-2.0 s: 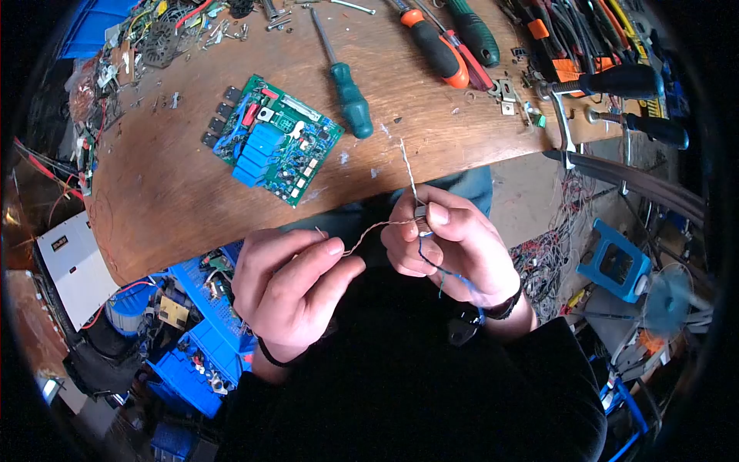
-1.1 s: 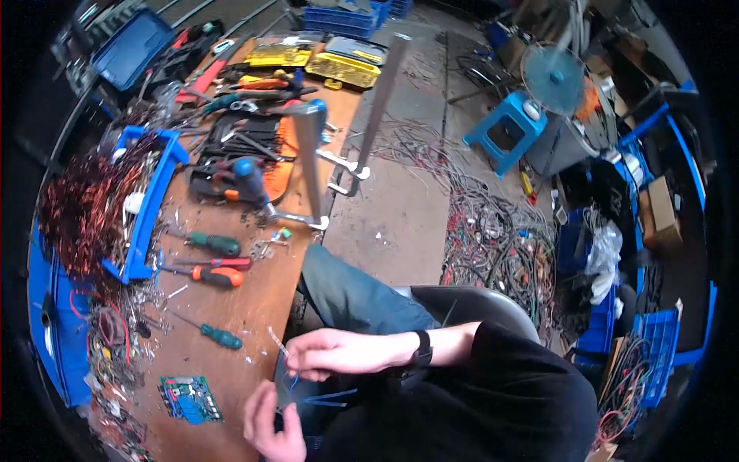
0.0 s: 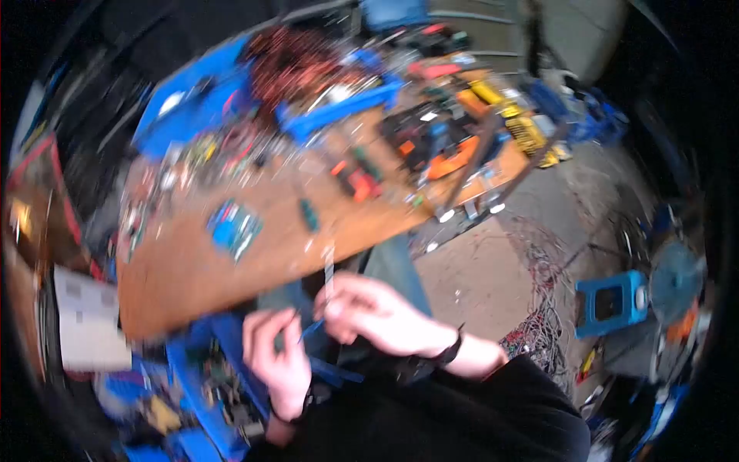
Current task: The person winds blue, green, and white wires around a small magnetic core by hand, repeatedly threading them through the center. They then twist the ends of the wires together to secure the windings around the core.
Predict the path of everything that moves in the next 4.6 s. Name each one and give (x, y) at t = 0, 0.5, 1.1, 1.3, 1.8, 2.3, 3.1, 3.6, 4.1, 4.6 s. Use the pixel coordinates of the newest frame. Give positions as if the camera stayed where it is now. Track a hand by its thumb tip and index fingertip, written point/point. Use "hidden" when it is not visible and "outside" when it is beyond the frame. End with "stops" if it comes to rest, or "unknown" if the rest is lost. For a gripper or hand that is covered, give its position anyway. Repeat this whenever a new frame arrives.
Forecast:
small ring core wound with colored wires: (327, 310) (318, 335) (361, 311) (339, 303) (330, 305) (319, 307) (306, 355) (312, 342) (341, 266) (349, 232)
left hand: (293, 319)/(286, 317) (292, 354)/(282, 350) (332, 321)/(327, 318) (322, 315)/(319, 311) (297, 303)/(299, 299) (280, 332)/(272, 327) (304, 402)/(295, 404) (298, 391)/(281, 381) (318, 461)/(316, 457) (303, 434)/(304, 433)
right hand: (328, 310)/(319, 310) (315, 341)/(308, 340) (369, 313)/(363, 320) (414, 325)/(416, 321) (480, 365)/(483, 347) (336, 281)/(323, 291) (331, 353)/(300, 332) (326, 340)/(310, 320) (353, 265)/(339, 256) (358, 230)/(349, 227)

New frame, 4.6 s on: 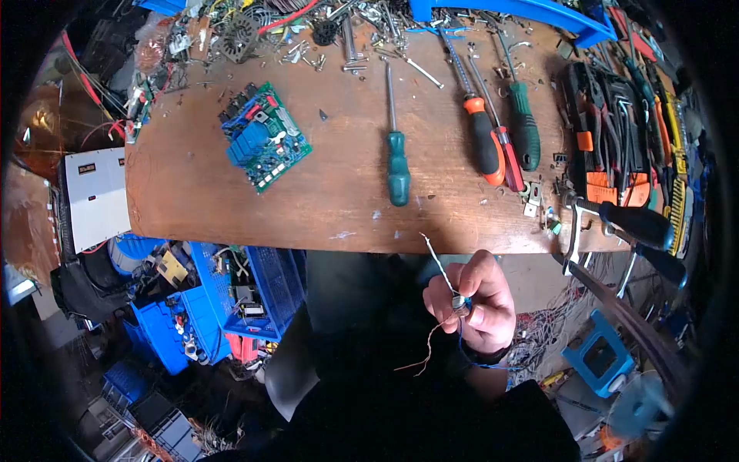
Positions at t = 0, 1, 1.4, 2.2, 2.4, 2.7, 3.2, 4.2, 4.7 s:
small ring core wound with colored wires: (461, 305) (451, 333) (457, 342) (440, 348) (432, 347) (414, 365) (377, 432) outside (378, 461)
left hand: (300, 382)/(302, 376) (287, 380)/(290, 373) (283, 392)/(288, 386) (265, 383)/(271, 376) (253, 381)/(259, 373) (260, 355)/(267, 346) (359, 419)/(344, 430) outside (309, 436)/(308, 428)
right hand: (476, 317)/(464, 291) (467, 346)/(456, 319) (471, 356)/(464, 330) (449, 365)/(445, 331) (440, 364)/(437, 333) (420, 377)/(420, 350) (382, 446)/(376, 423) outside (378, 455)/outside

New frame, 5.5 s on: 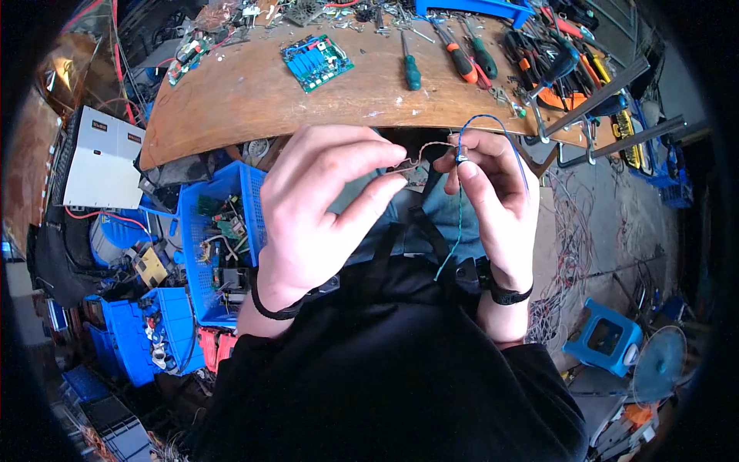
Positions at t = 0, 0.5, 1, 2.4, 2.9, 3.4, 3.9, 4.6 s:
small ring core wound with colored wires: (460, 155) (471, 168) (458, 186) (471, 187) (462, 184) (436, 219) (455, 185) (476, 176)
left hand: (390, 179)/(386, 152) (387, 170)/(387, 157) (387, 182)/(399, 193) (390, 175)/(400, 160) (416, 202)/(404, 176) (394, 165)/(387, 186) (398, 168)/(391, 159) (412, 187)/(409, 180)
right hand: (461, 168)/(456, 142) (472, 173)/(464, 145) (457, 195)/(457, 173) (475, 191)/(456, 162) (478, 175)/(449, 163) (431, 231)/(431, 201) (452, 195)/(449, 161) (486, 170)/(462, 156)

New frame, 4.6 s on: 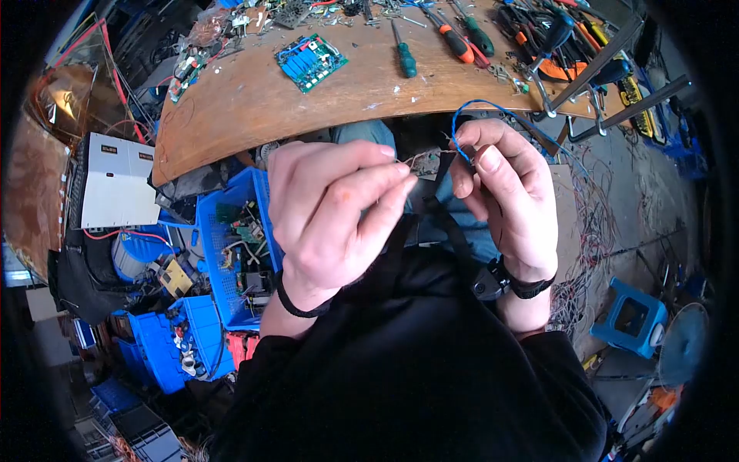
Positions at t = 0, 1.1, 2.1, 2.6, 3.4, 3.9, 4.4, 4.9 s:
small ring core wound with colored wires: (466, 157) (452, 210) (453, 160) (436, 205) (460, 169) (450, 190) (453, 176) (444, 181)
left hand: (401, 177)/(392, 170) (375, 164)/(391, 184) (406, 170)/(411, 155) (392, 164)/(383, 141) (409, 172)/(409, 154) (399, 174)/(402, 169) (385, 175)/(385, 128) (407, 183)/(402, 167)
right hand: (476, 150)/(452, 137) (455, 223)/(435, 194) (459, 164)/(459, 144) (436, 213)/(432, 189) (470, 155)/(450, 147) (452, 200)/(445, 175) (457, 190)/(445, 159) (447, 190)/(437, 169)

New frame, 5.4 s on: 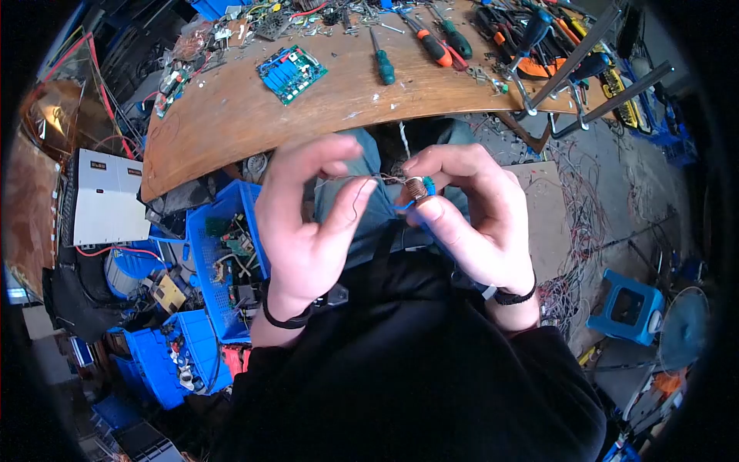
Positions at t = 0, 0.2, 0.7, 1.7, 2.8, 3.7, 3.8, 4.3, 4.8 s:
small ring core wound with colored wires: (419, 188) (417, 198) (429, 173) (432, 178) (412, 163) (407, 189) (401, 188) (397, 186) (403, 199)
left hand: (366, 178)/(352, 152) (383, 193)/(370, 176) (382, 207)/(381, 204) (400, 199)/(389, 180) (372, 196)/(374, 179) (391, 209)/(385, 169) (393, 209)/(391, 167) (395, 202)/(384, 154) (396, 216)/(375, 173)
right hand: (417, 214)/(414, 172) (421, 212)/(414, 176) (429, 193)/(454, 148) (430, 200)/(439, 156) (413, 186)/(422, 143) (409, 211)/(417, 162) (404, 210)/(415, 164) (413, 185)/(412, 165) (412, 194)/(405, 178)

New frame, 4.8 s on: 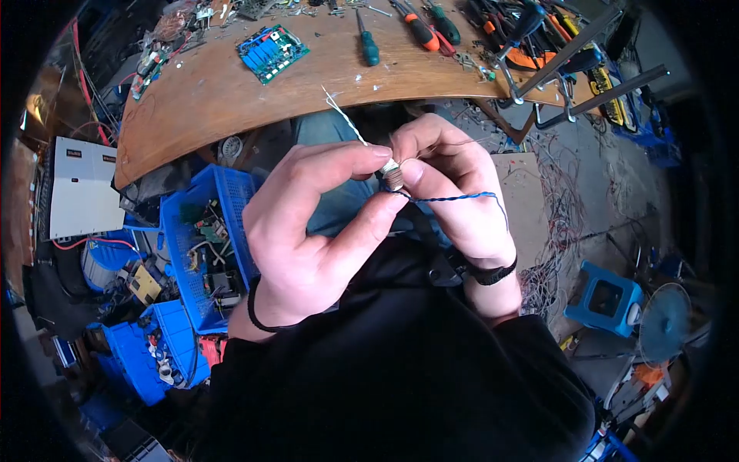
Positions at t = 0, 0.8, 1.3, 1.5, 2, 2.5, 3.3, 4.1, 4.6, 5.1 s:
small ring core wound with colored wires: (391, 177) (388, 176) (390, 176) (390, 175) (378, 173) (400, 190) (396, 194) (363, 180) (375, 176) (380, 160)
left hand: (383, 195)/(363, 147) (383, 196)/(369, 153) (386, 202)/(370, 155) (386, 198)/(369, 153) (374, 190)/(368, 152) (390, 211)/(390, 170) (383, 210)/(390, 174) (367, 201)/(358, 164) (377, 204)/(349, 137) (356, 166)/(360, 141)
right hand: (402, 172)/(394, 154) (396, 177)/(383, 167) (397, 164)/(388, 155) (394, 164)/(380, 150) (460, 119)/(444, 95) (420, 190)/(422, 175) (434, 214)/(429, 195) (460, 110)/(416, 127) (413, 187)/(394, 146) (394, 182)/(385, 146)

